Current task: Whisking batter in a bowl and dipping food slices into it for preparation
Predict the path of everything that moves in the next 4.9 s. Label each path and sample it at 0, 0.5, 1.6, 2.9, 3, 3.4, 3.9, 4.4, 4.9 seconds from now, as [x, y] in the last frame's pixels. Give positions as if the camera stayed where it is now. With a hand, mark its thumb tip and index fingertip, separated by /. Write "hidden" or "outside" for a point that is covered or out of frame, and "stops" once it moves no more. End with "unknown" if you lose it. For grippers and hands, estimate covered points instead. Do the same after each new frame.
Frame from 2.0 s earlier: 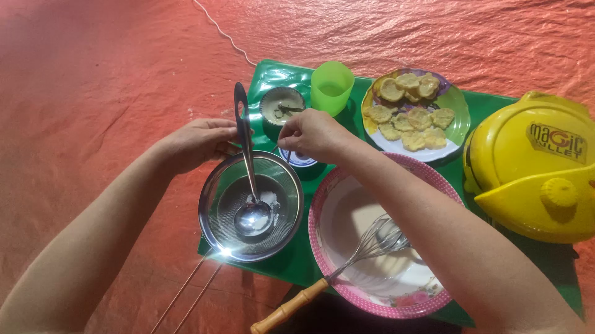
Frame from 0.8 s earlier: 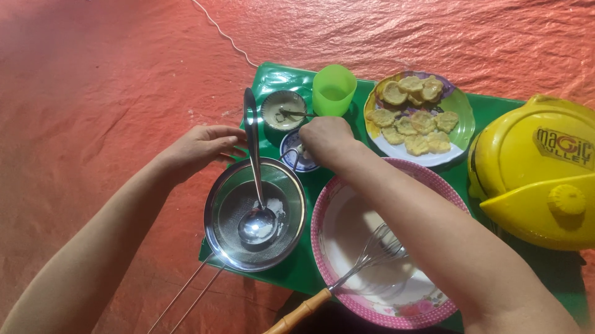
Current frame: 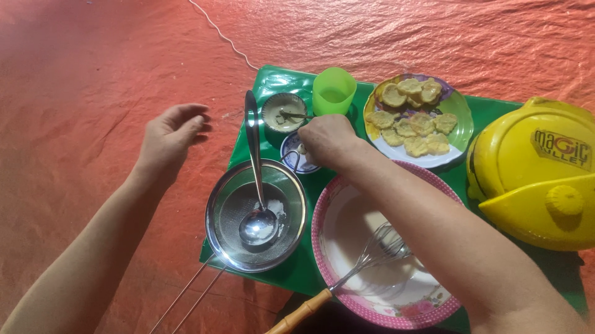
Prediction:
speckled quail egg: [302, 148] hidden hidden [419, 245] [421, 246] [411, 236] [407, 236] [412, 238] [416, 240]
left hand: [202, 121]/[204, 108] [255, 126]/[252, 106] [422, 242]/[417, 222] [422, 253]/[417, 240] [422, 253]/[417, 242] [412, 252]/[407, 227] [406, 246]/[403, 226] [413, 252]/[406, 227] [417, 251]/[409, 232]
right hand: [310, 151]/[309, 142] [322, 120]/[317, 125] [448, 222]/[448, 241] [494, 303]/[498, 276] [492, 296]/[495, 273] [536, 305]/[544, 299] [508, 267]/[514, 267] [519, 285]/[520, 285] [529, 279]/[523, 266]

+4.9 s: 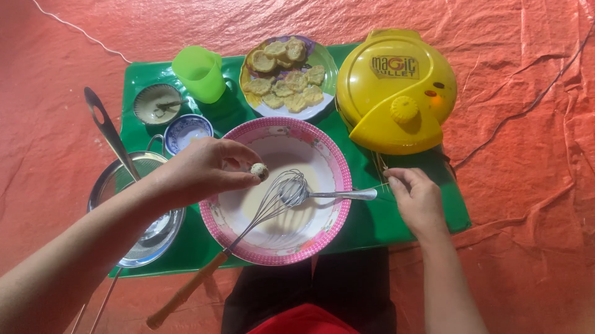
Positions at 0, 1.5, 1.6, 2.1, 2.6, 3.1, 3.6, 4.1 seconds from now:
speckled quail egg: [259, 172] [252, 172] [253, 173] [254, 170] [253, 164] [252, 161] [250, 158] [249, 155]
wooden toothpick: [377, 186] [369, 174] [355, 176] [276, 186] [272, 176] [273, 169] [278, 173] [268, 165]
left hand: [261, 181]/[262, 169] [251, 179]/[255, 172] [252, 180]/[257, 172] [255, 176]/[255, 166] [254, 153]/[250, 160] [258, 150]/[248, 156] [245, 137]/[242, 148] [255, 151]/[248, 148]
right hand: [392, 180]/[387, 172] [382, 181]/[379, 173] [355, 188]/[349, 178] [290, 197]/[281, 183] [286, 187]/[282, 178] [292, 183]/[285, 173] [298, 185]/[292, 181] [284, 176]/[280, 165]

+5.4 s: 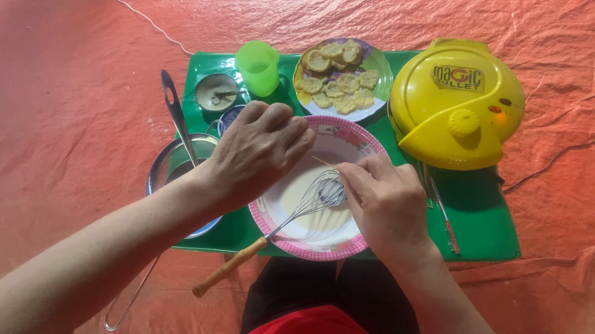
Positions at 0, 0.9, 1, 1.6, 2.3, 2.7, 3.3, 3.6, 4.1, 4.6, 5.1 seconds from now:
speckled quail egg: hidden hidden hidden hidden hidden hidden hidden [313, 155] [298, 153] [301, 157] [305, 146]
wooden toothpick: [324, 162] [327, 164] [327, 165] [327, 158] [327, 154] [327, 158] [325, 157] [335, 148] [312, 163] [324, 149] [315, 168]
left hand: [304, 130]/[304, 136] [312, 137]/[308, 138] [308, 134]/[307, 137] [311, 134]/[307, 136] [319, 133]/[308, 144] [319, 136]/[311, 142] [323, 143]/[308, 146] [319, 153]/[308, 143] [298, 164]/[304, 145] [299, 171]/[305, 150] [307, 156]/[308, 139]
right hand: [341, 176]/[340, 166] [350, 179]/[344, 176] [351, 179]/[343, 171] [346, 169]/[344, 169] [356, 150]/[345, 163] [351, 150]/[344, 165] [344, 151]/[349, 171] [350, 147]/[353, 157] [329, 162]/[325, 162] [344, 152]/[340, 145] [322, 178]/[323, 174]

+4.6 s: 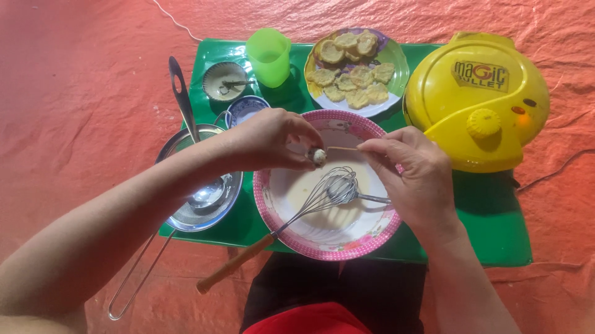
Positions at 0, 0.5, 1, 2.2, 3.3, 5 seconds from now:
speckled quail egg: [318, 156] [323, 144] [320, 137] [326, 136] [319, 147] hidden
wooden toothpick: [343, 148] [332, 168] [347, 143] [339, 133] [333, 144] hidden
left hand: [316, 170]/[323, 148] [325, 155]/[326, 137] [328, 148]/[328, 138] [332, 148]/[330, 135] [319, 158]/[321, 142] [245, 109]/[240, 105]
right hand: [364, 152]/[360, 145] [340, 178]/[341, 175] [364, 159]/[363, 155] [350, 146]/[351, 152] [341, 160]/[347, 167] unknown

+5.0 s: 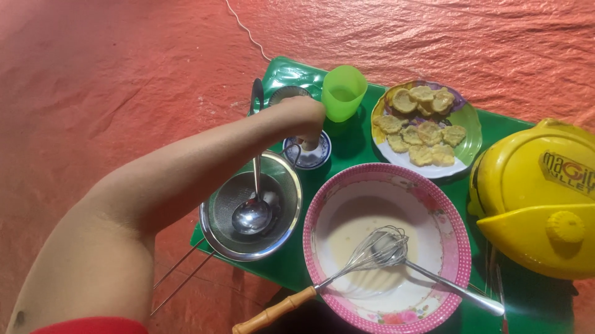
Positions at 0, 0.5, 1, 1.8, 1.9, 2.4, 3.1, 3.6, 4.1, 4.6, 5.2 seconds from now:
wire whisk with wooden handle: [325, 283] [325, 283] [325, 283] [325, 283] [325, 283] [325, 283] [325, 283] [331, 289] [306, 277] [317, 272] [347, 287]
metal spoon: [437, 277] [437, 277] [437, 277] [437, 277] [437, 277] [437, 277] [437, 277] [479, 329] [497, 283] [480, 283] [480, 267]
left hand: [308, 143]/[303, 138] [308, 148]/[305, 138] [311, 148]/[309, 132] [350, 198]/[376, 171] [382, 244]/[403, 209] [330, 315]/[350, 283] outside/[302, 293] outside/[303, 317] [274, 322]/[269, 311] [305, 304]/[292, 293] [387, 329]/[379, 311]

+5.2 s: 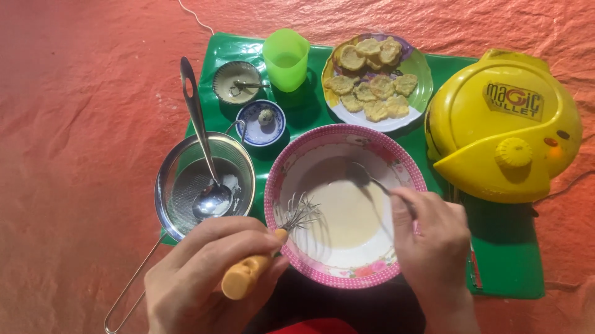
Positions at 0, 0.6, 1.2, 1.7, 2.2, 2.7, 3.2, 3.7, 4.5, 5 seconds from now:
wire whisk with wooden handle: [279, 236] [293, 221] [299, 210] [287, 217] [310, 227] [302, 223] [293, 219] [301, 219] [291, 221] [293, 226]
metal spoon: [378, 185] [365, 187] [371, 192] [392, 196] [373, 189] [380, 183] [404, 195] [382, 187] [392, 182] [389, 200]
left hand: [290, 258]/[276, 242] [300, 234]/[296, 216] [302, 221]/[300, 206] [297, 227]/[297, 210] [315, 239]/[316, 221] [308, 234]/[306, 216] [295, 234]/[290, 215] [299, 239]/[298, 219] [287, 247]/[290, 221] [288, 250]/[289, 231]
right hand: [394, 201]/[393, 194] [374, 203]/[374, 194] [385, 203]/[385, 201] [411, 207]/[409, 204] [377, 206]/[379, 196] [385, 203]/[387, 191] [412, 214]/[413, 201] [384, 208]/[387, 198] [401, 204]/[403, 194] [394, 217]/[397, 207]

